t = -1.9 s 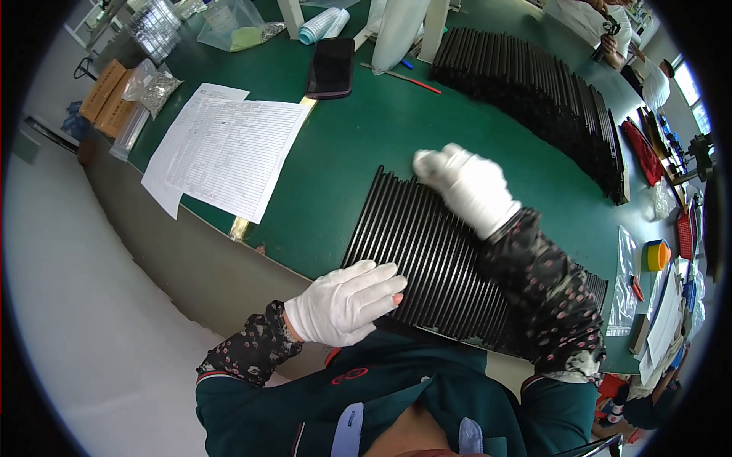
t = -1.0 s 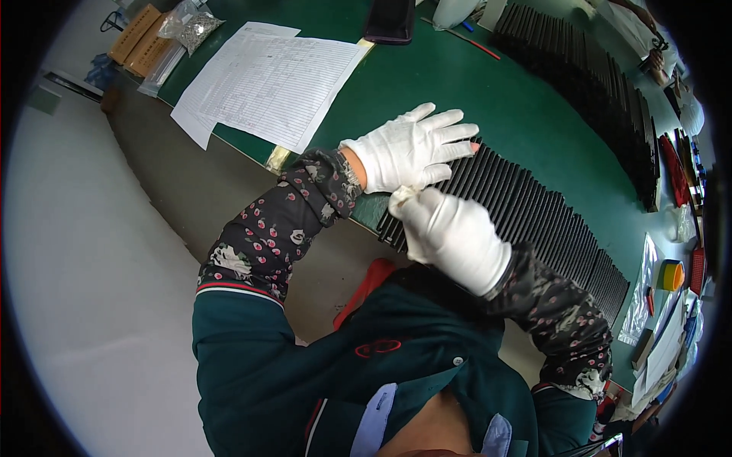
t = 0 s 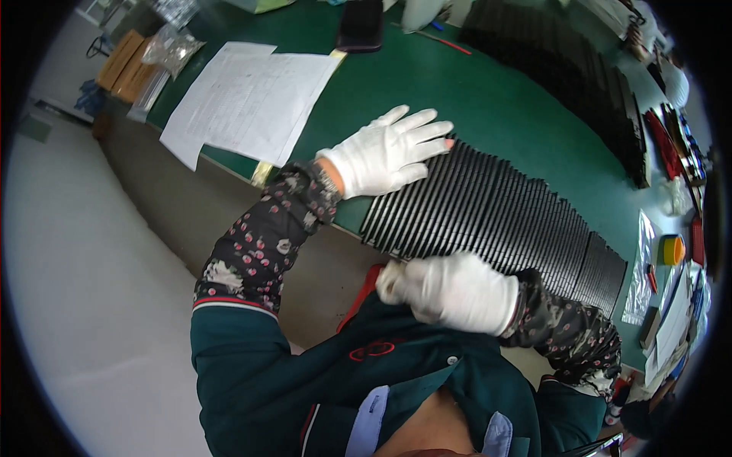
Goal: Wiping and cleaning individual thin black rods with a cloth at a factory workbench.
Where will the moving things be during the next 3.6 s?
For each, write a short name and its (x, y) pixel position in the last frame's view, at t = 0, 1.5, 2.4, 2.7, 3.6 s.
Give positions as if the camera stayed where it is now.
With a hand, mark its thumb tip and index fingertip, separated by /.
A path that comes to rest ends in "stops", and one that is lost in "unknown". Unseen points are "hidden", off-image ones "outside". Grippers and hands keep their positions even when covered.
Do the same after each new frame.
off-white wiping cloth: (390, 283) (485, 186) stops
left hand: (418, 172)/(446, 144) (304, 192)/(303, 157) (259, 168)/(247, 144) (247, 152)/(233, 144) (229, 149)/(249, 143)
right hand: (413, 288)/(398, 279) (631, 324)/(637, 318) (628, 312)/(631, 312) (625, 348)/(626, 348) (661, 336)/(655, 329)

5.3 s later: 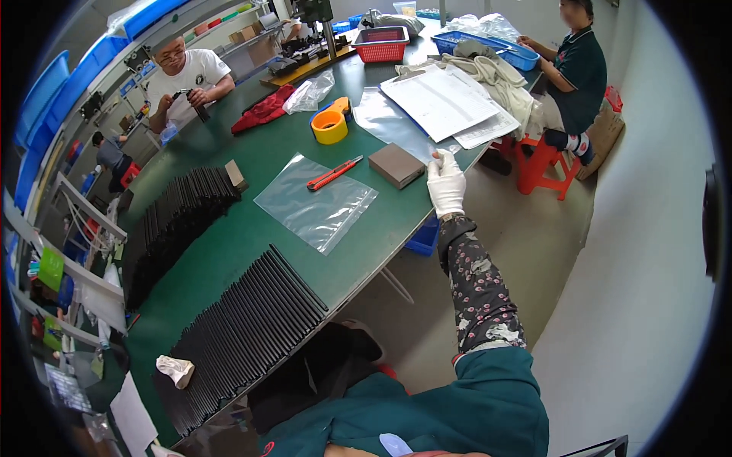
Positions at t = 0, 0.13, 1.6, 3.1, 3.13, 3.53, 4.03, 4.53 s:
printed paper form sheet: (439, 103) (439, 103) (442, 123) (443, 116) (443, 116) (445, 121) (456, 127) (402, 126)
left hand: (129, 435)/(125, 436) (112, 422)/(107, 427) (381, 94)/(376, 96) (391, 81)/(382, 87) (393, 78)/(383, 82) (403, 79)/(397, 87) (398, 77)/(386, 79) (346, 87)/(347, 94)
right hand: (429, 163)/(433, 155) (427, 159)/(434, 152) (481, 149)/(504, 145) (472, 145)/(470, 150) (472, 145)/(469, 150) (473, 151)/(472, 155) (495, 169)/(496, 165) (481, 158)/(480, 149)

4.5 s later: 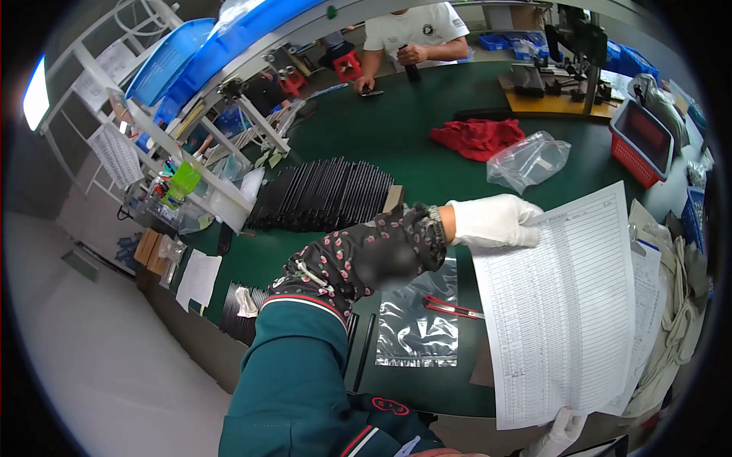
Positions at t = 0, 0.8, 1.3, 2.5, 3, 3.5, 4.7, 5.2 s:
printed paper form sheet: (558, 311) (285, 133) (292, 126) (298, 115) hidden hidden hidden hidden
thin black rod: (366, 352) (366, 352) (366, 352) (366, 352) (366, 352) (366, 352) (399, 383) hidden
left hand: (538, 244)/(539, 242) (280, 152)/(282, 148) (290, 147)/(292, 143) (276, 135)/(280, 133) (271, 250)/(282, 231) (257, 339)/(261, 313) (236, 331)/(230, 311) (262, 323)/(261, 309)
right hand: (561, 410)/(577, 396) (388, 341)/(394, 330) (389, 346)/(394, 342) (373, 346)/(376, 342) (317, 372)/(328, 342) (329, 378)/(335, 338) (407, 373)/(413, 362) (429, 365)/(435, 356)

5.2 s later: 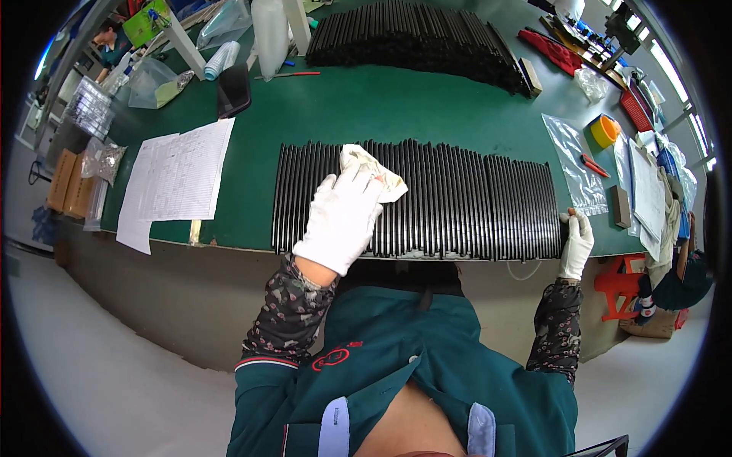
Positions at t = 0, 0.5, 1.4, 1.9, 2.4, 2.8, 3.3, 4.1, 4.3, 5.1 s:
off-white wiping cloth: (375, 174) (383, 169) (438, 164) (388, 160) (379, 142) (369, 120) (335, 155) (366, 116) (305, 196) (293, 128)
left hand: (376, 207)/(376, 180) (347, 146)/(359, 146) (408, 268)/(421, 228) (415, 269)/(431, 244) (415, 270)/(438, 246) (416, 269)/(438, 245) (419, 271)/(437, 244) (348, 281)/(337, 215) (346, 294)/(361, 248) (350, 290)/(367, 249)
right hand: (572, 217)/(570, 210) (579, 215)/(577, 205) (463, 177)/(453, 149) (402, 193)/(401, 187) (393, 155)/(391, 153) (376, 140)/(375, 133) (359, 150)/(356, 141) (375, 128)/(371, 115) (338, 194)/(328, 190) (311, 146)/(306, 142)

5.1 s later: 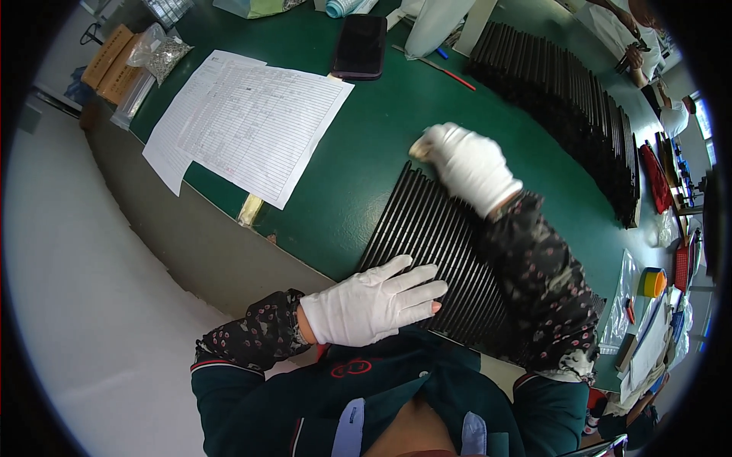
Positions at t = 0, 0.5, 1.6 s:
off-white wiping cloth: (426, 146) (362, 226) (510, 195)
right hand: (424, 166)/(421, 157) (389, 199)/(388, 187) (522, 168)/(502, 159)

